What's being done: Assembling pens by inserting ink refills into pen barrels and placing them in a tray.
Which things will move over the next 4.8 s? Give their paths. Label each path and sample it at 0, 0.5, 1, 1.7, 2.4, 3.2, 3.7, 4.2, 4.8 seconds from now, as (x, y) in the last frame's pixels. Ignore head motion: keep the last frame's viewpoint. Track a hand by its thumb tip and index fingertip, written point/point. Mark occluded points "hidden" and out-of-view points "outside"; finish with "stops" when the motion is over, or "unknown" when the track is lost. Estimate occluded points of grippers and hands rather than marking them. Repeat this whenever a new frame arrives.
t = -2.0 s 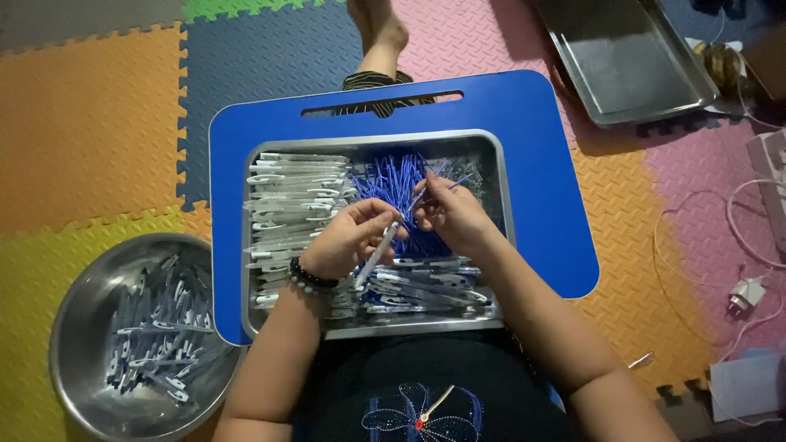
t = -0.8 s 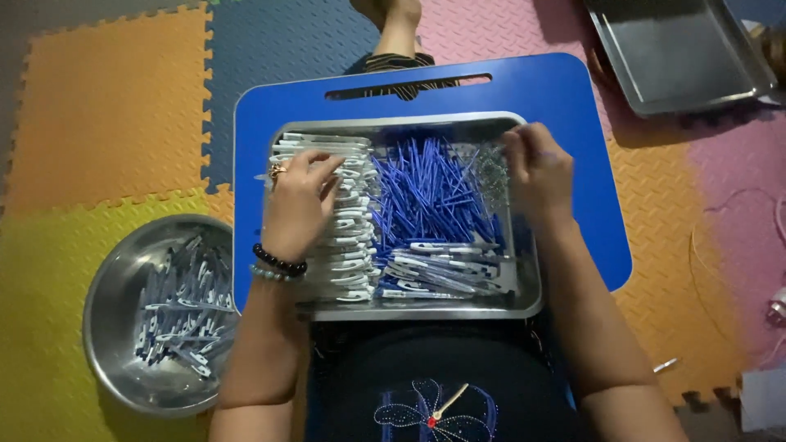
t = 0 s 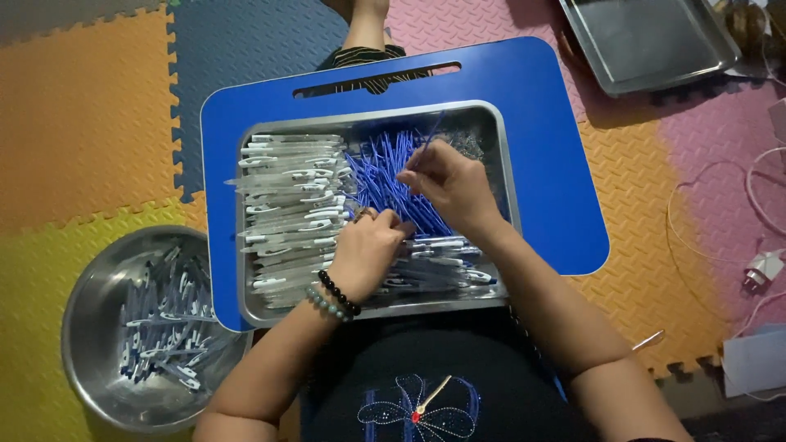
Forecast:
clear pen barrel with white clip: hidden hidden (387, 188) (385, 205) (388, 202) (399, 229) (388, 250) (382, 248) (359, 226)
blue ink refill: (429, 138) (465, 131) (442, 158) (425, 191) (427, 199) hidden hidden hidden hidden
left hand: (405, 238)/(397, 240) (403, 234)/(402, 240) (380, 179)/(372, 164) (370, 174)/(382, 159) (382, 183)/(385, 165) (400, 201)/(403, 192) (401, 216)/(411, 194) (386, 206)/(398, 186) (383, 206)/(387, 198)
right hand: (407, 175)/(411, 164) (431, 151)/(434, 162) (408, 182)/(411, 184) (391, 210)/(393, 196) (394, 206)/(401, 199) (404, 179)/(405, 187) (482, 126)/(470, 134) (439, 152)/(430, 160) (409, 179)/(408, 193)

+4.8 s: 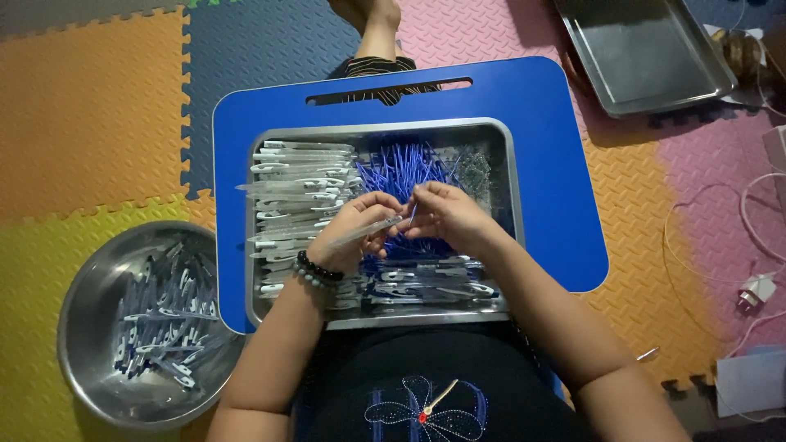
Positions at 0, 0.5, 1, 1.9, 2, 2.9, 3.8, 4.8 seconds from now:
clear pen barrel with white clip: (366, 230) (367, 243) (298, 183) hidden hidden hidden hidden hidden
blue ink refill: hidden hidden (470, 144) (461, 146) (467, 143) (472, 135) (447, 172) (441, 199)
left hand: (391, 211)/(395, 204) (385, 201)/(392, 188) (322, 194)/(327, 190) (273, 173)/(268, 137) (301, 176)/(262, 130) (451, 248)/(452, 258) (400, 195)/(391, 160) (406, 200)/(394, 165)
right hand: (418, 185)/(416, 199) (416, 194)/(413, 184) (486, 153)/(478, 140) (460, 160)/(458, 152) (461, 155)/(455, 152) (461, 153)/(453, 166) (410, 178)/(415, 171) (401, 192)/(410, 193)

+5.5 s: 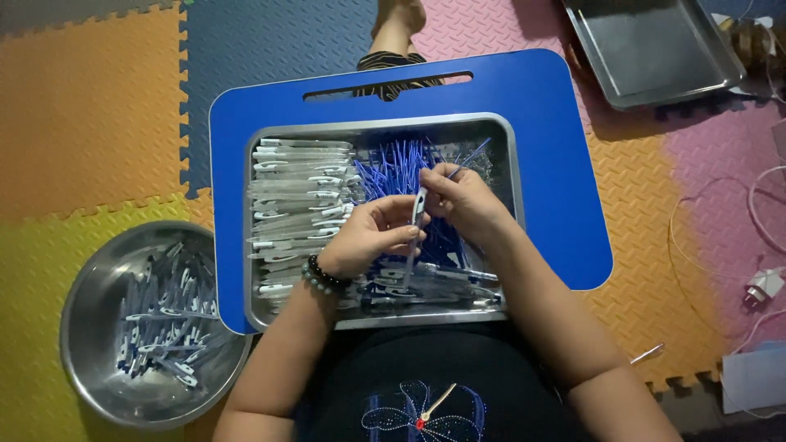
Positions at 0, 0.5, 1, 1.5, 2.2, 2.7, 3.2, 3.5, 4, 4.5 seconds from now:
clear pen barrel with white clip: (414, 231) (399, 251) (395, 238) (375, 221) (327, 173) (303, 171) hidden hidden hidden hidden
blue ink refill: (467, 161) (524, 144) (453, 157) (463, 161) (485, 123) hidden hidden hidden hidden hidden
left hand: (415, 229)/(419, 198) (407, 242)/(421, 196) (399, 223)/(404, 180) (385, 198)/(395, 195) (305, 153)/(299, 150) (289, 164)/(274, 162) (431, 269)/(429, 268) (440, 276)/(421, 265) (441, 269)/(430, 266) (444, 270)/(429, 268)
right hand: (421, 171)/(429, 186) (495, 123)/(484, 131) (422, 163)/(411, 175) (430, 161)/(420, 175) (478, 137)/(463, 146) (451, 158)/(451, 166) (426, 175)/(419, 176) (422, 179)/(419, 188) (421, 178)/(415, 188) (424, 172)/(415, 186)

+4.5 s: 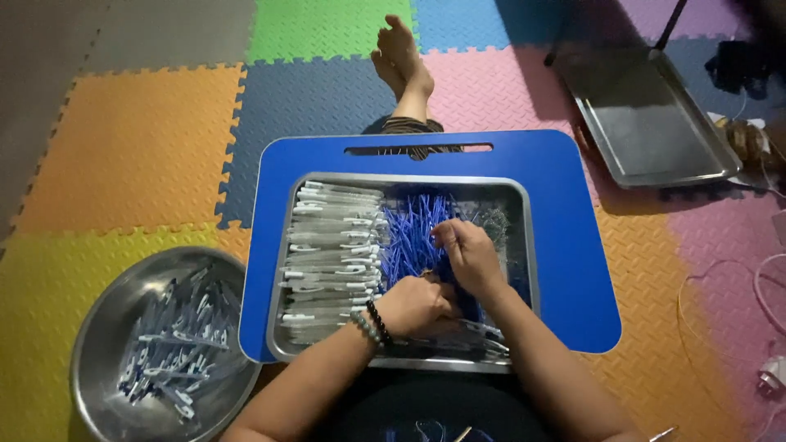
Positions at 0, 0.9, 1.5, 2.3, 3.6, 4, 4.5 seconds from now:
clear pen barrel with white clip: hidden (446, 287) (425, 246) (436, 249) (434, 245) stops
blue ink refill: hidden (497, 217) (499, 213) (491, 215) (484, 221) (484, 221) (531, 233)
left hand: (455, 320)/(440, 317) (441, 295)/(446, 284) (428, 247)/(438, 240) (436, 252)/(447, 243) (429, 251)/(442, 243) stops
right hand: (443, 227)/(433, 238) (479, 207)/(450, 224) (478, 208)/(449, 224) (473, 211)/(446, 227) (469, 212)/(444, 229) stops

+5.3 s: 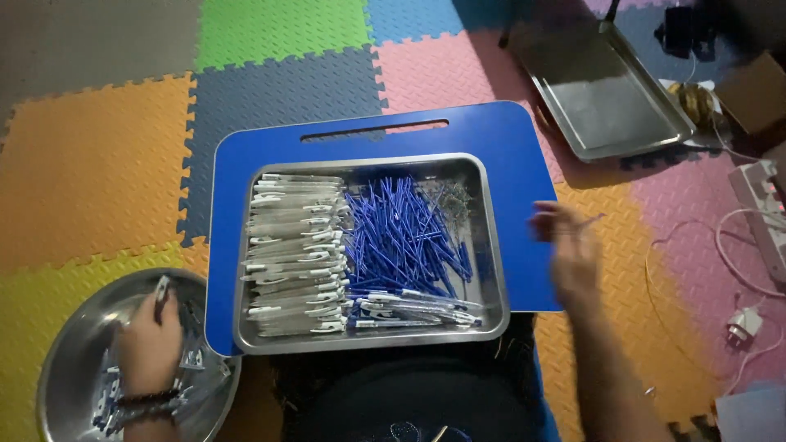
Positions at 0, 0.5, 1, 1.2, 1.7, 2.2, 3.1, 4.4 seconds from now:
clear pen barrel with white clip: (161, 298) (182, 311) (185, 309) (153, 275) (380, 222) (382, 228) (384, 229) (395, 262)
blue ink refill: (582, 223) (581, 259) (587, 268) (556, 246) (460, 175) (424, 211) (423, 225) hidden
left hand: (171, 300)/(165, 298) (200, 314)/(206, 321) (200, 316)/(200, 319) (174, 276)/(172, 264) (376, 221)/(384, 205) (382, 232)/(385, 213) (385, 237)/(384, 218) (394, 269)/(403, 240)
right hand: (560, 215)/(535, 208) (574, 254)/(559, 270) (578, 262)/(566, 295) (595, 225)/(585, 226) (428, 181)/(413, 207) (387, 224)/(388, 216) (385, 231)/(396, 222) (441, 174)/(432, 177)

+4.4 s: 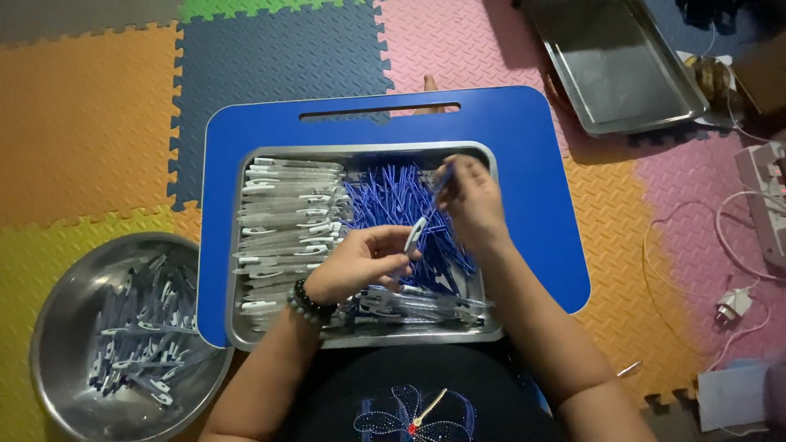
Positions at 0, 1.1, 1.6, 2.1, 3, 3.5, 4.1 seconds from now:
clear pen barrel with white clip: (405, 252) (354, 272) (263, 236) (290, 269) hidden hidden hidden
blue ink refill: hidden hidden hidden (487, 159) (493, 162) (444, 206) (427, 224)
left hand: (404, 259)/(413, 228) (363, 248)/(374, 236) (269, 255)/(269, 232) (289, 280)/(305, 263) (404, 277)/(407, 283) (379, 221)/(379, 210) (374, 222)/(380, 202)
right hand: (458, 158)/(448, 160) (402, 197)/(399, 204) (452, 173)/(456, 162) (475, 171)/(478, 169) (469, 176)/(476, 167) (407, 227)/(415, 215) (393, 241)/(398, 230)

